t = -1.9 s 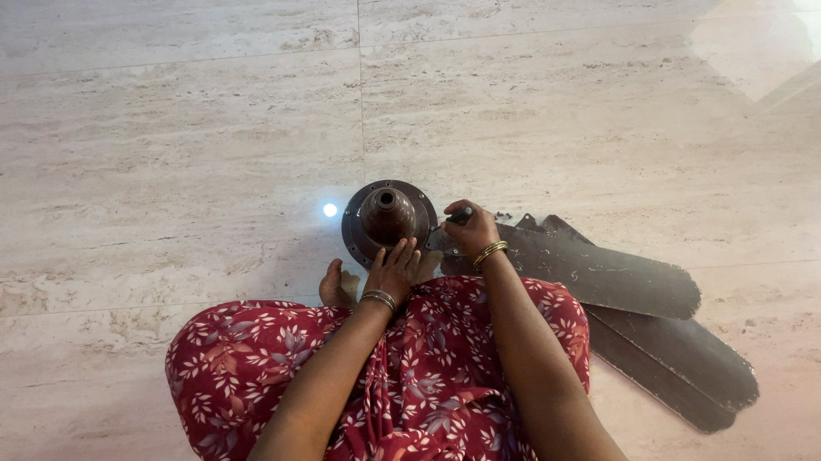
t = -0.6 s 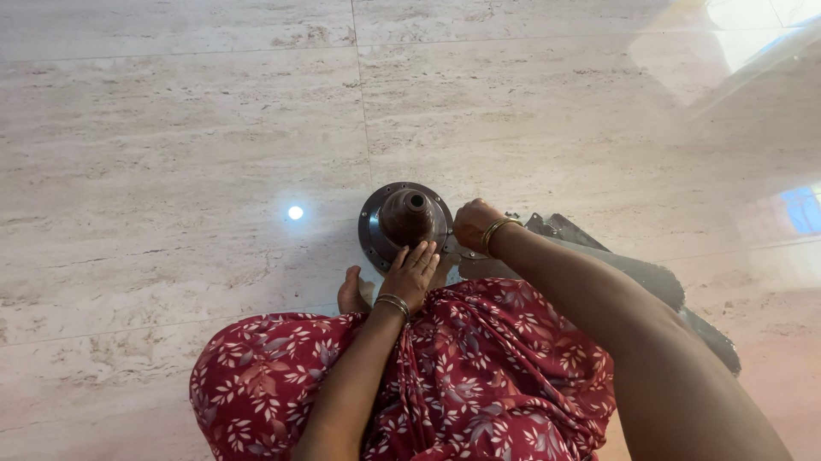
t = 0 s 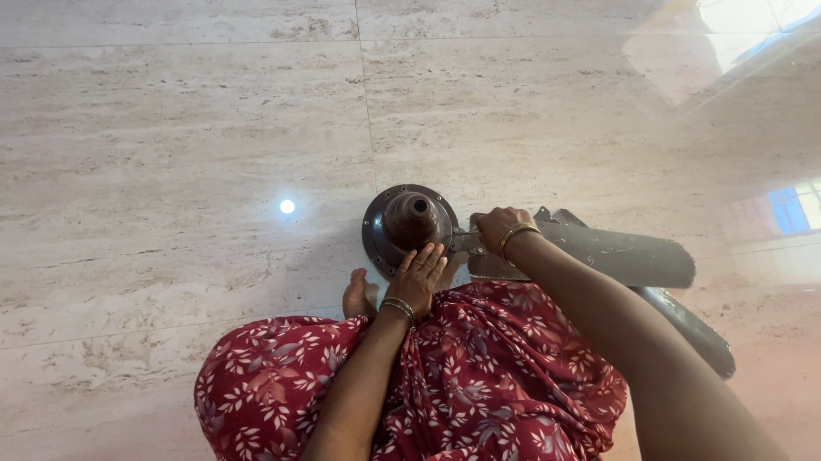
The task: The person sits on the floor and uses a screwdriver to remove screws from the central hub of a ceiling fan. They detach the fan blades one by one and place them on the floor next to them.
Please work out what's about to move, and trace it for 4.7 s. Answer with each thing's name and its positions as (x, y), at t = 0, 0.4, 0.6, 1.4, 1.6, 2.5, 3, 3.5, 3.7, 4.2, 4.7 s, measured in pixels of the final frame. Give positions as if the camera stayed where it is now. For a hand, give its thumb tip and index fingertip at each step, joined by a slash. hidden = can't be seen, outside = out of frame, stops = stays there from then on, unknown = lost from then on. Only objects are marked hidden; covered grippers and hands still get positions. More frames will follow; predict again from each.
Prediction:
dark-handled screwdriver: (477, 232) (478, 230) (477, 230) (473, 229) (473, 229) (462, 229) (462, 231) (475, 238) (470, 240) (469, 239) (470, 250)
right hand: (477, 235)/(483, 232) (481, 236)/(481, 230) (482, 236)/(481, 229) (480, 236)/(482, 229) (481, 237)/(483, 231) (480, 236)/(483, 235) (476, 236)/(476, 232) (475, 242)/(489, 239) (478, 247)/(482, 246) (489, 243)/(493, 243) (476, 250)/(472, 249)

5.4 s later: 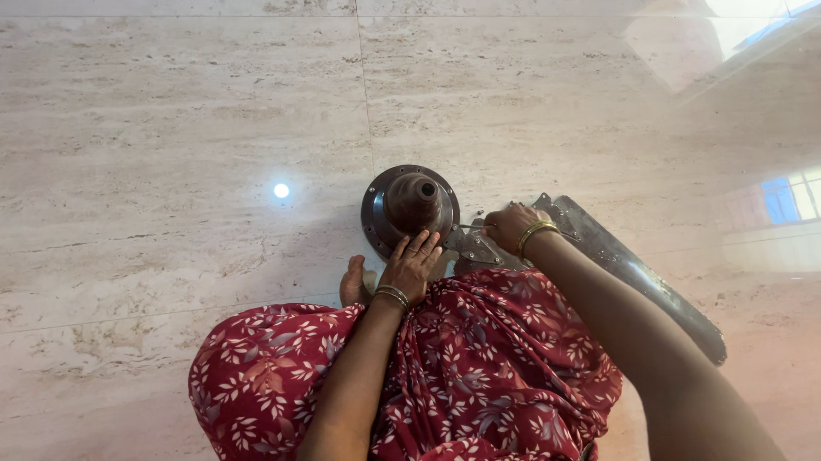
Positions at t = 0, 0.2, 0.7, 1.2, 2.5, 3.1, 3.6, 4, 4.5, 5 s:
left hand: (421, 270)/(439, 246) (422, 271)/(438, 247) (425, 268)/(439, 246) (430, 250)/(381, 201) (434, 250)/(388, 200) stops

